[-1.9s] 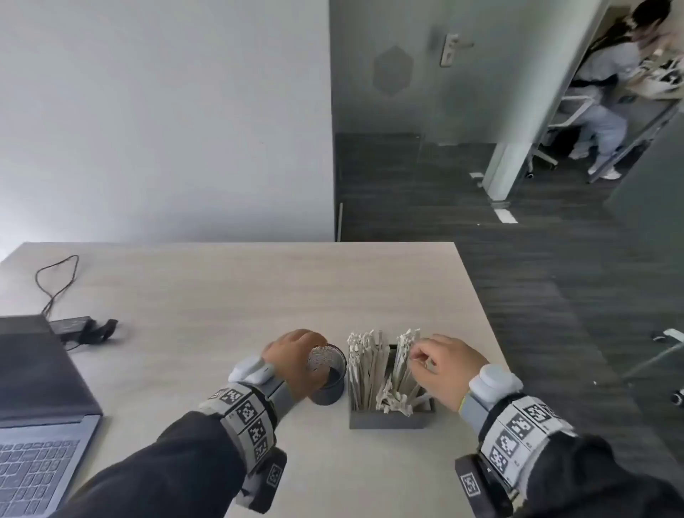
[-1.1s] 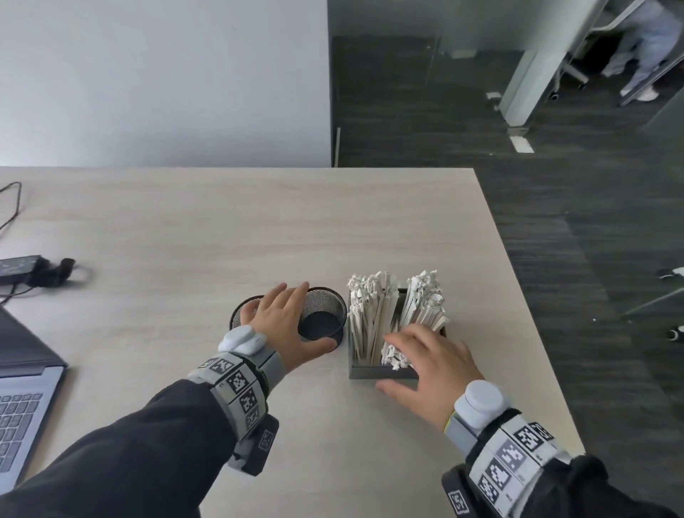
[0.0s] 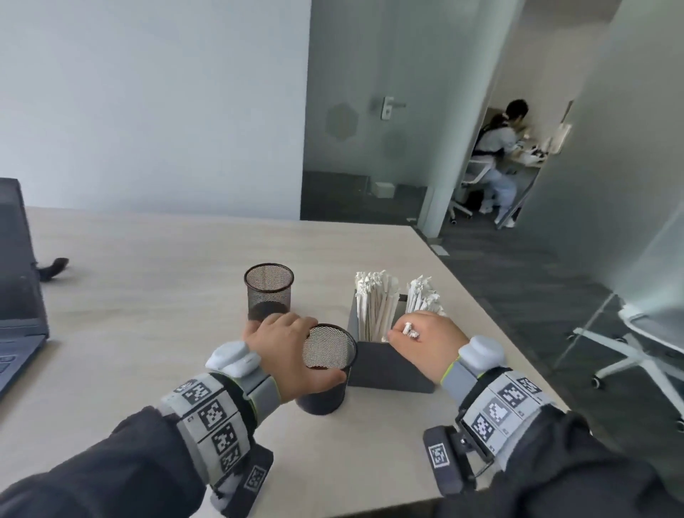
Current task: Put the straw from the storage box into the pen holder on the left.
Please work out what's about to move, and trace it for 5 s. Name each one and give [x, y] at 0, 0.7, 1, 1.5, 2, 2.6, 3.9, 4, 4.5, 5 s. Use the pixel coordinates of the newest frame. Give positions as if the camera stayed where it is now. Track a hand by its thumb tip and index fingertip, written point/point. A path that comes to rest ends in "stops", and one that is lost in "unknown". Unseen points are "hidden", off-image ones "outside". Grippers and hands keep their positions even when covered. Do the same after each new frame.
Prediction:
bunch of white wrapped straws: [409, 332] [408, 341] [391, 338] [397, 338] [418, 324] [424, 289] [321, 349] stops
left hand: [346, 372]/[321, 321] [347, 383]/[319, 328] [345, 383]/[321, 328] [345, 380]/[320, 324] [347, 382]/[319, 324] [345, 381]/[320, 326] [350, 357]/[334, 326] [350, 357]/[333, 328] [344, 355]/[335, 330] [343, 353]/[334, 326]
right hand: [389, 332]/[397, 343] [392, 360]/[396, 324] [372, 365]/[374, 331] [369, 361]/[379, 340] [387, 318]/[409, 329] [430, 241]/[427, 265] [363, 324]/[388, 302] [362, 328]/[383, 302] [364, 335]/[368, 330] [369, 328]/[376, 332]

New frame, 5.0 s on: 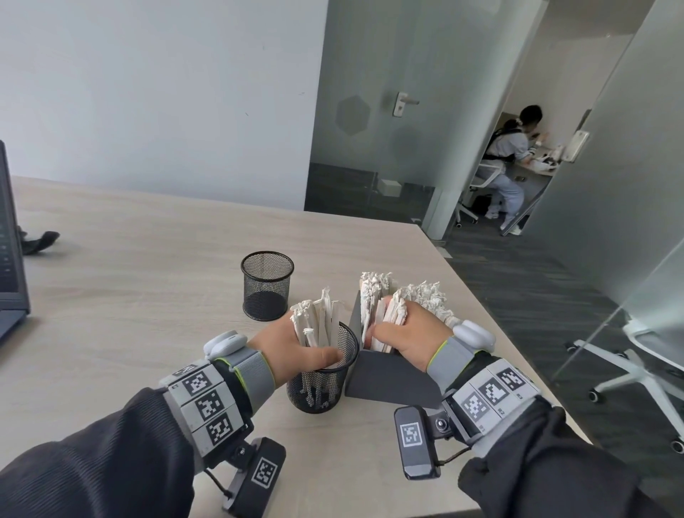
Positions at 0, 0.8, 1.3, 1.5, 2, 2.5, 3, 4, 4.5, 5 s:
black mesh pen holder: [318, 371] [319, 370] [319, 378] [318, 388] [316, 389] [321, 388] stops
bunch of white wrapped straws: [390, 324] [402, 323] [473, 280] [416, 293] [338, 343] [341, 353] hidden hidden hidden hidden
white wrapped straw: hidden hidden hidden hidden hidden [375, 350] [412, 314] [357, 337] hidden hidden
left hand: [341, 353]/[333, 324] [342, 353]/[333, 326] [340, 352]/[330, 333] [333, 334]/[322, 333] [335, 310]/[337, 306] [346, 357]/[342, 333] [346, 356]/[343, 329] [350, 363]/[348, 326] [350, 351]/[339, 326] [350, 352]/[341, 332]
right hand: [370, 328]/[377, 333] [386, 309]/[389, 324] [476, 250]/[454, 270] [415, 263]/[401, 287] [319, 305]/[348, 316] [365, 372]/[375, 347] [421, 285]/[441, 309] [367, 284]/[365, 291] [364, 319]/[381, 307] [358, 309]/[374, 305]

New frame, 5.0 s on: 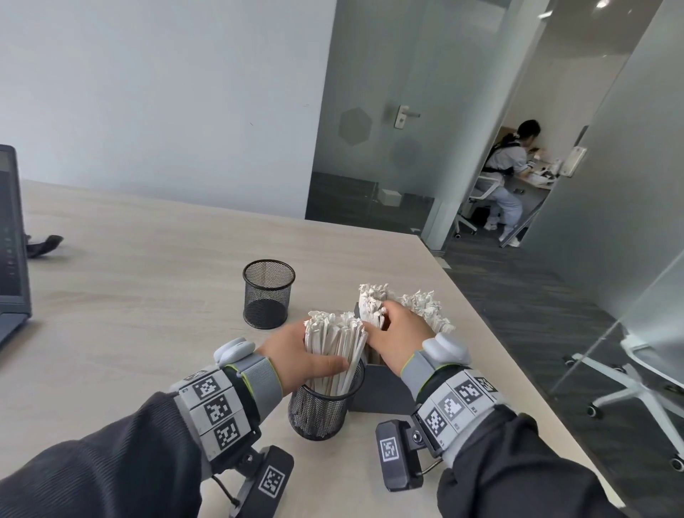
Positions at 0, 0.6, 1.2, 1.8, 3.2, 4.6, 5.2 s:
bunch of white wrapped straws: [373, 324] [377, 329] [379, 331] [456, 312] [360, 351] [356, 367] hidden
left hand: [350, 362]/[341, 342] [348, 362]/[344, 338] [347, 362]/[343, 341] [347, 352]/[333, 346] [359, 378]/[349, 339] [360, 372]/[351, 339] [354, 371]/[355, 341]
right hand: [358, 319]/[374, 316] [357, 329]/[366, 314] [360, 320]/[375, 304] [463, 281]/[465, 298] [353, 323]/[359, 318] [362, 323]/[377, 310] [363, 323]/[378, 330]

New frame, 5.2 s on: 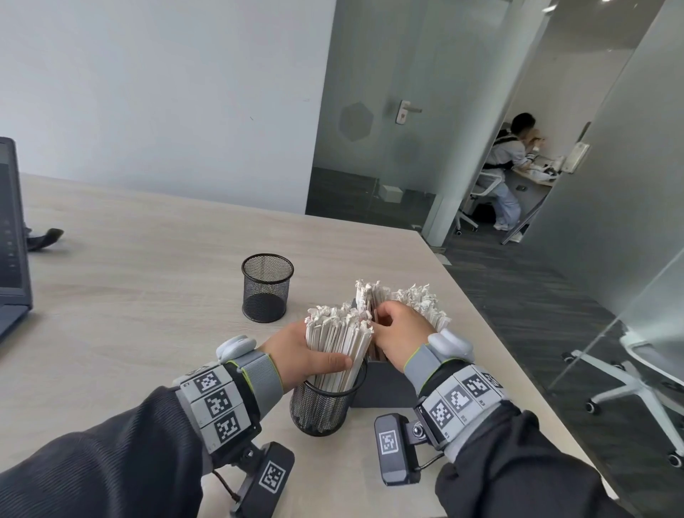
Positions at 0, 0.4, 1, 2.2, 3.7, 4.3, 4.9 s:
bunch of white wrapped straws: [373, 320] [374, 323] [378, 327] [437, 317] [417, 306] [386, 326] [374, 329]
left hand: [351, 363]/[352, 334] [351, 363]/[349, 334] [351, 361]/[350, 333] [349, 360]/[345, 336] [347, 342]/[326, 352] [343, 340]/[328, 346] [334, 360]/[322, 348]
right hand: [361, 317]/[376, 323] [363, 323]/[372, 327] [366, 332]/[372, 342] [446, 286]/[437, 308] [440, 274]/[443, 291] [404, 296]/[406, 307] [383, 298]/[383, 302]

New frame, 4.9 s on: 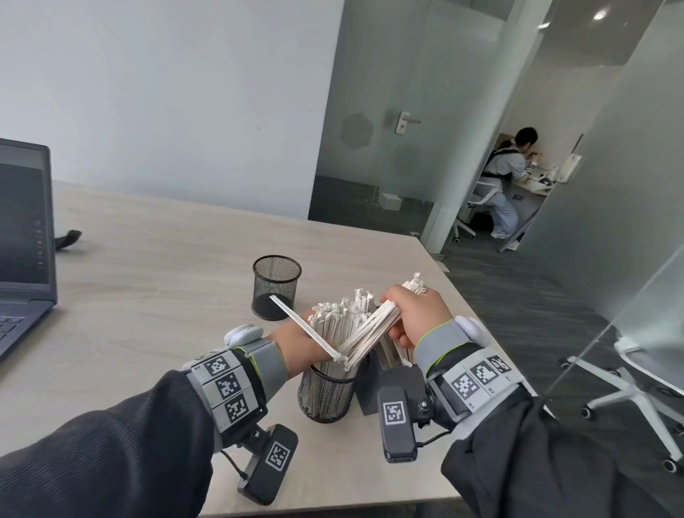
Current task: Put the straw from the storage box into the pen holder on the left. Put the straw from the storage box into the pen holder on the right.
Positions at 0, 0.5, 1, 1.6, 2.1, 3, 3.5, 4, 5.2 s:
black mesh pen holder: [328, 388] [328, 387] [327, 391] [329, 388] [330, 387] [329, 348] [340, 303] [342, 297] [342, 297]
black mesh pen holder: [276, 287] [276, 287] [276, 287] [276, 287] [276, 287] [276, 287] [276, 287] [276, 287] [313, 340]
dark gray storage box: [400, 377] [400, 377] [400, 377] [400, 377] [400, 377] [401, 372] [408, 362] [407, 362] [402, 370]
bunch of white wrapped straws: [378, 325] [361, 339] [359, 345] [358, 352] hidden hidden hidden hidden hidden
white wrapped straw: [307, 328] [308, 329] [309, 328] [400, 274] [356, 335] hidden hidden hidden hidden
left hand: [341, 352]/[331, 340] [369, 359]/[352, 324] [291, 380]/[276, 337] [356, 351]/[344, 338] [356, 347]/[348, 320] [351, 344]/[329, 308] [356, 292]/[332, 273] [350, 298]/[318, 276] [339, 340]/[316, 297]
right hand: [387, 296]/[387, 300] [353, 300]/[355, 290] [302, 397]/[298, 312] [433, 246]/[410, 258] [365, 319]/[363, 299] [396, 331]/[426, 363] [408, 333]/[425, 358] [411, 337]/[427, 358] [416, 354]/[427, 362]

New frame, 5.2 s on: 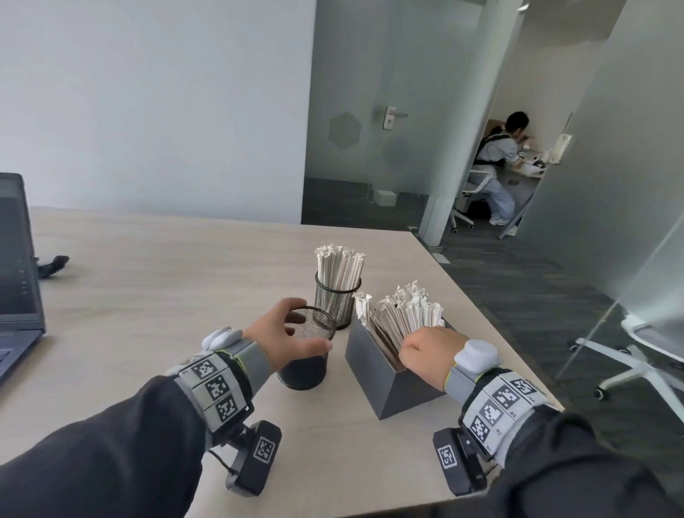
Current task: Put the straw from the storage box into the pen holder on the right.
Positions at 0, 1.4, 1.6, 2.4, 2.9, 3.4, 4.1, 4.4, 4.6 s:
black mesh pen holder: [306, 348] [323, 360] [323, 360] [326, 382] [329, 397] [331, 393] stops
bunch of white wrapped straws: hidden [389, 330] [398, 325] [436, 281] [343, 348] [325, 365] stops
left hand: [331, 346]/[307, 303] [350, 362]/[323, 316] [350, 361]/[325, 317] [350, 388]/[332, 333] [354, 399]/[338, 335] [347, 354]/[341, 340] [340, 340]/[339, 338] stops
right hand: [412, 353]/[424, 360] [377, 338]/[382, 314] [387, 332]/[386, 332] [438, 257]/[431, 263] [330, 315]/[349, 337] [376, 283]/[372, 297] [373, 352]/[374, 344] [367, 347]/[372, 345] [373, 347]/[381, 351]

